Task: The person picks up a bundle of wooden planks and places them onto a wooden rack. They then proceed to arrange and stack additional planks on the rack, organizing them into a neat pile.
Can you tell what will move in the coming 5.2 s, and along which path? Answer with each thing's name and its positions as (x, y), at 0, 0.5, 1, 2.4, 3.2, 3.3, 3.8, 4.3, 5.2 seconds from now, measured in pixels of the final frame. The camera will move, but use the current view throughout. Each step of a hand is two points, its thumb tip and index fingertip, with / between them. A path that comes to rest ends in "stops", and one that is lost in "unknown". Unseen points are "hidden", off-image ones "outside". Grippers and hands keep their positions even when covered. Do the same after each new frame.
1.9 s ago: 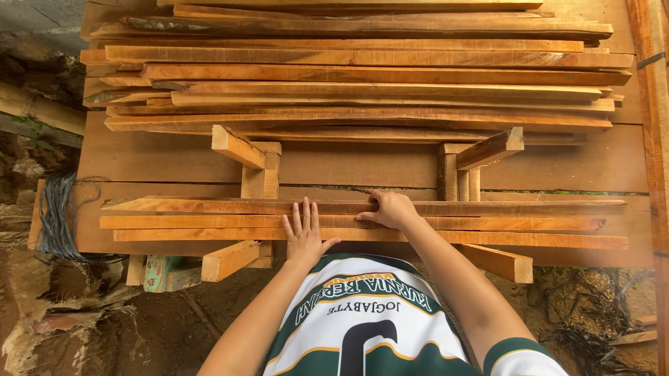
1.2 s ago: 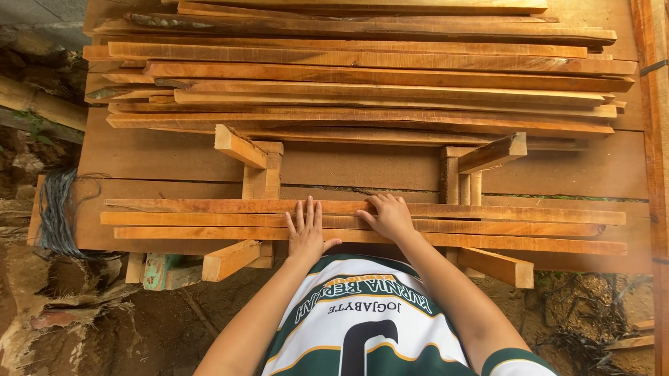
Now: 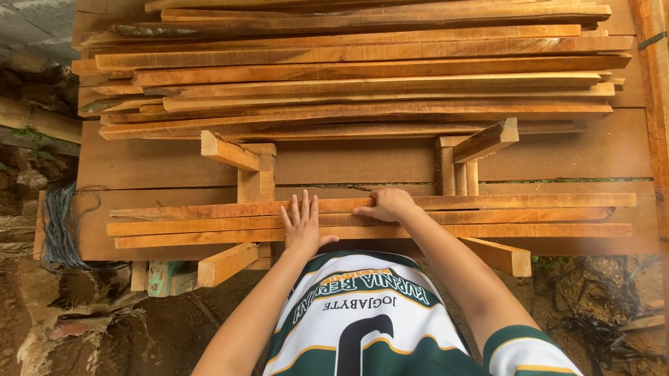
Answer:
wooden plank with tapered end: (371, 205) (360, 205) (356, 204) (359, 212) (373, 233) stops
orange wooden plank with dark knot: (360, 219) (360, 219) (360, 219) (360, 219) (356, 196) (357, 194) (359, 209) (361, 210) (366, 204)
orange wooden plank: (373, 233) (373, 233) (373, 233) hidden (368, 210) (369, 207) (371, 222) (375, 224) (375, 219)
left hand: (338, 238)/(314, 197) (338, 237)/(313, 196) (338, 238)/(316, 199) (336, 226)/(323, 210) (338, 215)/(323, 190) (337, 205)/(319, 177) (339, 241)/(320, 200) (337, 247)/(320, 200) (334, 245)/(321, 195)
right hand: (353, 212)/(374, 203) (347, 208)/(366, 204) (350, 218)/(362, 200) (386, 230)/(394, 213) (377, 203)/(385, 192) (378, 196)/(388, 187) (380, 213)/(390, 205) (366, 220)/(387, 212) (374, 210)/(385, 197)

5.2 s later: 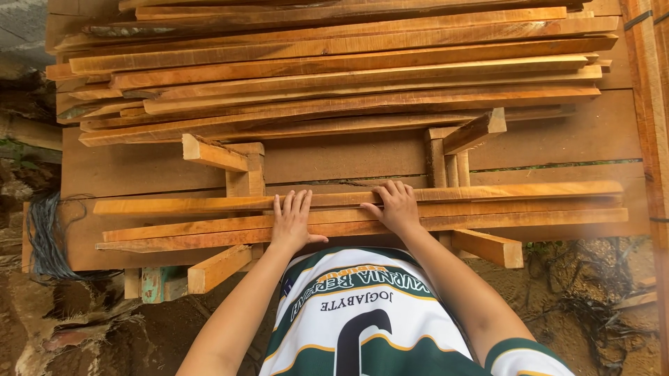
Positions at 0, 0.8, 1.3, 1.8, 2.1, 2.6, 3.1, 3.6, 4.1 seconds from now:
right hand: (363, 205)/(374, 191) (354, 206)/(372, 197) (360, 205)/(368, 188) (361, 200)/(370, 188) (351, 208)/(373, 201) (350, 212)/(373, 203) (362, 207)/(381, 201) stops

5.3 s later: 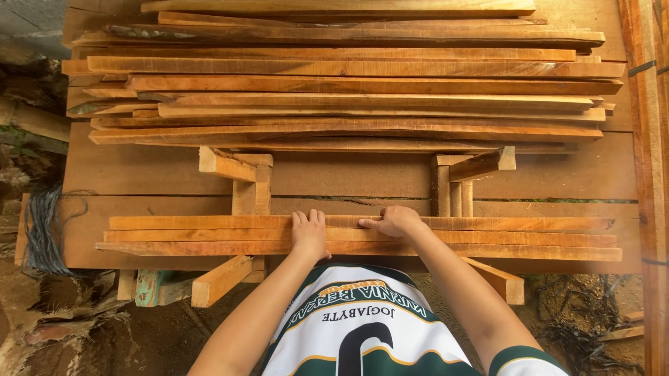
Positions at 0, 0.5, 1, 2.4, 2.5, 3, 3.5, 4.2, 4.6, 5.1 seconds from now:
golden wooden plank: (374, 85) (374, 85) (374, 85) (365, 94) (365, 101) (371, 116) (355, 212) (356, 244) (357, 249) (356, 241)
left hand: (329, 258)/(316, 216) (338, 160)/(336, 154) (317, 126)/(313, 101) (313, 120)/(307, 93) (308, 119)/(305, 98) (304, 124)/(302, 105) (312, 216)/(305, 196) (316, 256)/(309, 240) (311, 256)/(309, 240) (313, 250)/(308, 235)
right hand: (359, 224)/(383, 225) (373, 143)/(382, 130) (379, 120)/(394, 93) (391, 111)/(408, 96) (399, 115)/(410, 98) (423, 139)/(434, 119) (408, 233)/(411, 216) (392, 254)/(393, 237) (392, 256)/(394, 239) (389, 250)/(398, 238)

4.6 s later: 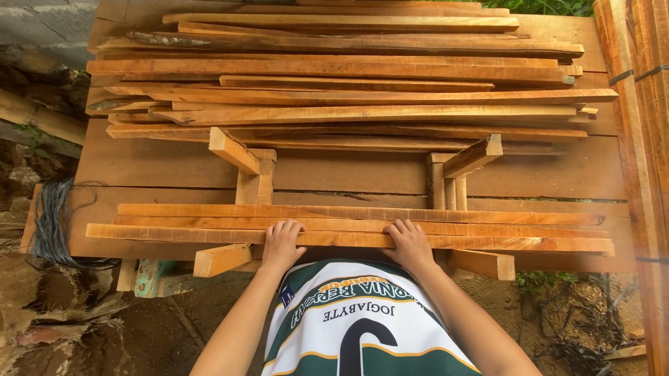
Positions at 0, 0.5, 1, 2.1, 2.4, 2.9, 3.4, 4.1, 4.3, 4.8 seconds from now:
long brown wooden plank: (328, 70) (328, 70) (328, 70) (328, 70) (328, 70) (328, 70) (328, 70) (328, 70) (328, 70) (333, 96)
left hand: (304, 248)/(303, 232) (306, 240)/(301, 225) (307, 236)/(306, 221) (305, 240)/(303, 223) (342, 248)/(340, 227) (350, 248)/(350, 232) (349, 246)/(348, 236) (346, 149)/(346, 146) (326, 97)/(318, 82) (309, 105)/(306, 97)
right hand: (384, 250)/(387, 232) (381, 241)/(389, 228) (382, 238)/(385, 221) (372, 238)/(381, 224) (365, 230)/(375, 206) (368, 217)/(376, 208) (364, 221)/(375, 212) (356, 128)/(360, 124) (365, 99)/(378, 79) (372, 109)/(383, 99)

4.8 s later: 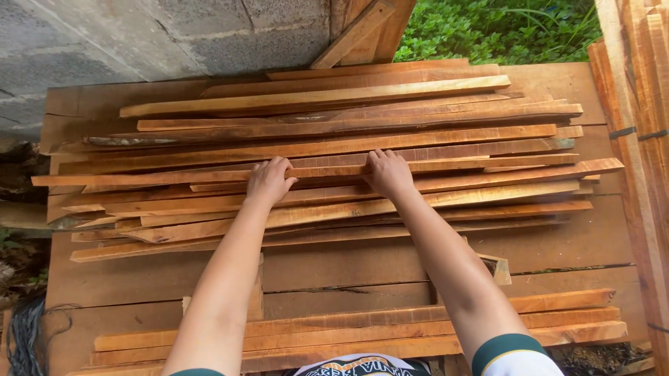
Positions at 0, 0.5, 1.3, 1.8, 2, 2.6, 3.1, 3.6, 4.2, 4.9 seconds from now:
long brown wooden plank: (319, 171) (355, 246) (351, 332) (352, 338) (354, 337) (364, 332) (366, 335) (364, 331) (367, 329) (362, 323)
left hand: (294, 180)/(289, 171) (341, 239)/(337, 217) (329, 334)/(325, 313) (333, 348)/(325, 320) (335, 346)/(327, 317) (336, 343)/(326, 317) (333, 340)/(328, 312) (335, 345)/(328, 316) (331, 349)/(328, 316) (342, 329)/(326, 310)
right hand: (362, 178)/(374, 167) (362, 250)/(383, 222) (374, 333)/(376, 311) (373, 333)/(376, 318) (372, 335)/(375, 316) (368, 338)/(376, 321) (364, 345)/(365, 325) (362, 336)/(364, 320) (349, 322)/(368, 303) (347, 310)/(364, 302)

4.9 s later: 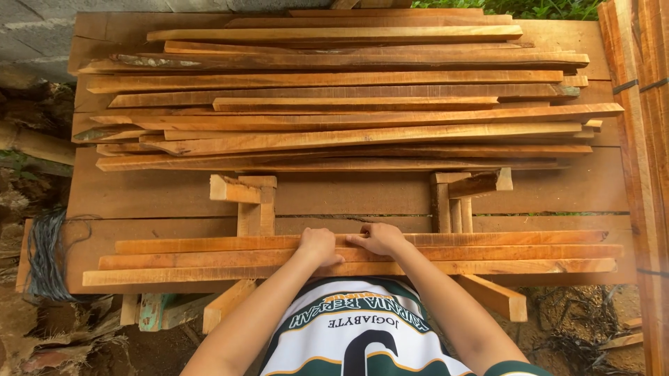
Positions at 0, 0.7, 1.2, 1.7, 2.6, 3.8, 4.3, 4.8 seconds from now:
pale plank with pointed end: (363, 136) (359, 149) (361, 164) (353, 248) (352, 258) (352, 253) (356, 254) (350, 255)
left hand: (341, 261)/(326, 245) (317, 164)/(312, 147) (298, 178)/(285, 150) (324, 259)/(323, 236) (328, 273)/(319, 247) (328, 269)/(320, 244) (337, 290)/(319, 243) (321, 290)/(318, 245)
right hand: (348, 237)/(363, 237) (386, 161)/(390, 141) (391, 175)/(400, 150) (389, 257)/(391, 236) (374, 263)/(381, 248) (368, 260)/(374, 245) (362, 253)/(373, 245) (359, 255)/(369, 246)

